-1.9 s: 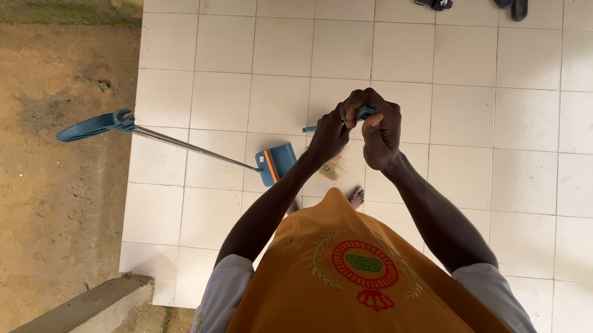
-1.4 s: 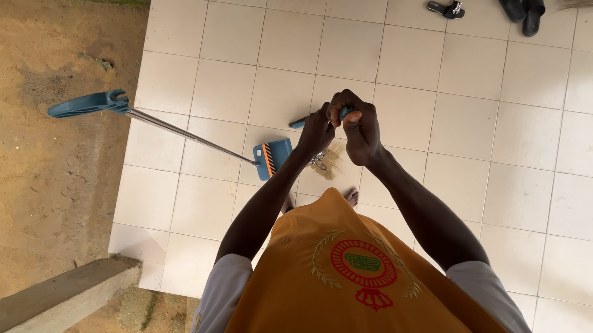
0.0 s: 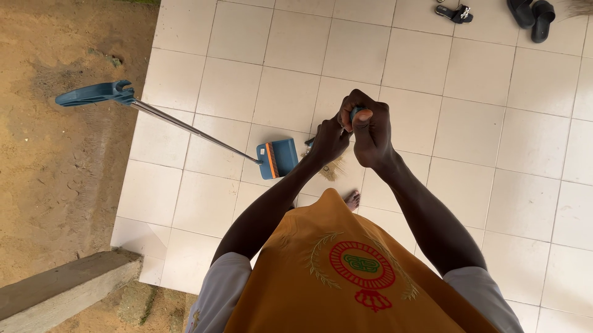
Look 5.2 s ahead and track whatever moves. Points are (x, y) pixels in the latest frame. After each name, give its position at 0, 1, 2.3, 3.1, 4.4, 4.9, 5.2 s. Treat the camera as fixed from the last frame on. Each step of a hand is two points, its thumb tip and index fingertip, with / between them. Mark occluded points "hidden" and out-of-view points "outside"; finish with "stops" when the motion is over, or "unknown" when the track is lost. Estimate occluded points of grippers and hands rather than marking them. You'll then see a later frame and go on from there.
broom with blue grip and head: (353, 116) (351, 110) (341, 117) (334, 134) (359, 139) (340, 135) (344, 137)
left hand: (351, 130)/(350, 124) (347, 123)/(346, 118) (343, 130)/(340, 123) (341, 131)/(333, 132) (355, 133)/(348, 134) (349, 133)/(337, 136) (357, 130)/(342, 132)
right hand: (364, 115)/(348, 123) (366, 111)/(346, 118) (342, 118)/(327, 124) (333, 141)/(321, 138) (370, 156)/(347, 141) (341, 143)/(331, 139) (346, 148)/(334, 140)

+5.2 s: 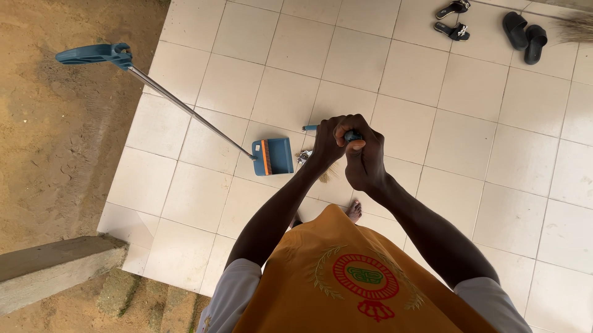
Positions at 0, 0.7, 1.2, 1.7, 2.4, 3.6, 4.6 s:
right hand: (354, 142)/(340, 135) (369, 141)/(346, 133) (343, 139)/(331, 135) (373, 137)/(347, 132) (354, 143)/(340, 137) (358, 143)/(339, 138) (351, 141)/(335, 137)

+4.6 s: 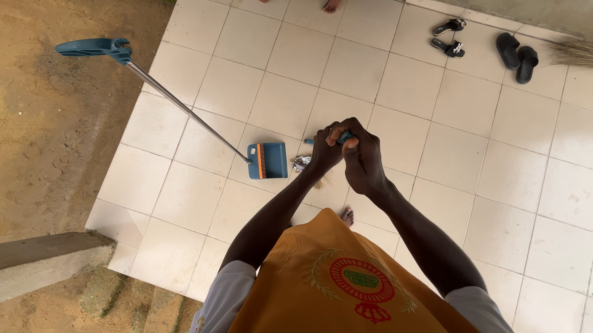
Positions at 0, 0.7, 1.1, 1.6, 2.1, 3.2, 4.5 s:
left hand: (353, 137)/(342, 137) (356, 140)/(345, 143) (357, 142)/(349, 142) (357, 144)/(348, 150) (361, 145)/(349, 152) (362, 142)/(353, 148) (359, 142)/(354, 144)
right hand: (351, 141)/(335, 138) (353, 144)/(337, 140) (357, 142)/(337, 143) (351, 147)/(335, 145) (357, 155)/(339, 152) (355, 154)/(337, 152) (356, 147)/(338, 151)

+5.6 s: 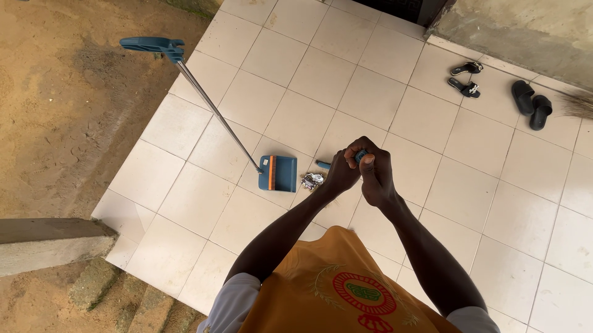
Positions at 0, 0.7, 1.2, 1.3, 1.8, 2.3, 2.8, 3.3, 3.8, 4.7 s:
left hand: (370, 158)/(362, 160) (370, 160)/(362, 161) (367, 161)/(352, 166) (368, 160)/(354, 164) (368, 160)/(357, 163) (368, 159)/(356, 160) (366, 160)/(356, 161) (365, 161)/(354, 161) (367, 161)/(353, 163) (358, 160)/(347, 159)
right hand: (369, 158)/(349, 159) (371, 157)/(349, 158) (366, 159)/(348, 159) (367, 158)/(347, 158) (368, 157)/(348, 158) (368, 157)/(346, 158) (365, 157)/(345, 158) (365, 157)/(345, 159) (367, 158)/(348, 158) (350, 154)/(350, 159)

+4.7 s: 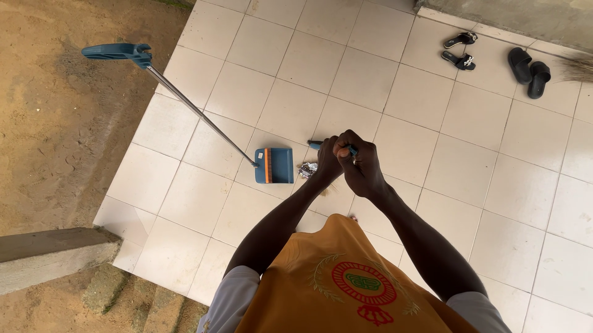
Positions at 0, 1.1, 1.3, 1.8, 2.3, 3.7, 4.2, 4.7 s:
left hand: (352, 151)/(341, 151) (353, 148)/(340, 151) (358, 151)/(344, 155) (363, 131)/(345, 145) (358, 146)/(346, 148) (366, 144)/(348, 155) (358, 132)/(343, 146) (363, 141)/(344, 151)

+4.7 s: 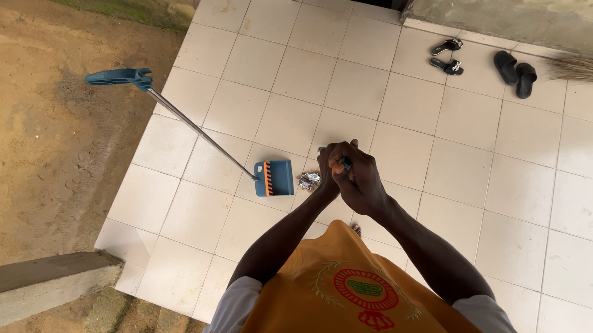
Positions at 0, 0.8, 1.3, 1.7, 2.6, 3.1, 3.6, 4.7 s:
broom with blue grip and head: (346, 164) (345, 159) (345, 162) (349, 154) (349, 147) (367, 123) (368, 120) (370, 107)
left hand: (358, 147)/(341, 158) (354, 150)/(339, 160) (357, 144)/(340, 158) (353, 154)/(342, 158) (354, 147)/(340, 153) (368, 134)/(353, 140) (365, 133)/(356, 137) (368, 124)/(366, 116)
right hand: (331, 162)/(336, 166) (333, 158)/(334, 165) (334, 162)/(335, 164) (339, 156)/(339, 163) (341, 147)/(341, 152) (367, 126)/(358, 128) (371, 112)/(360, 120) (385, 92)/(368, 101)

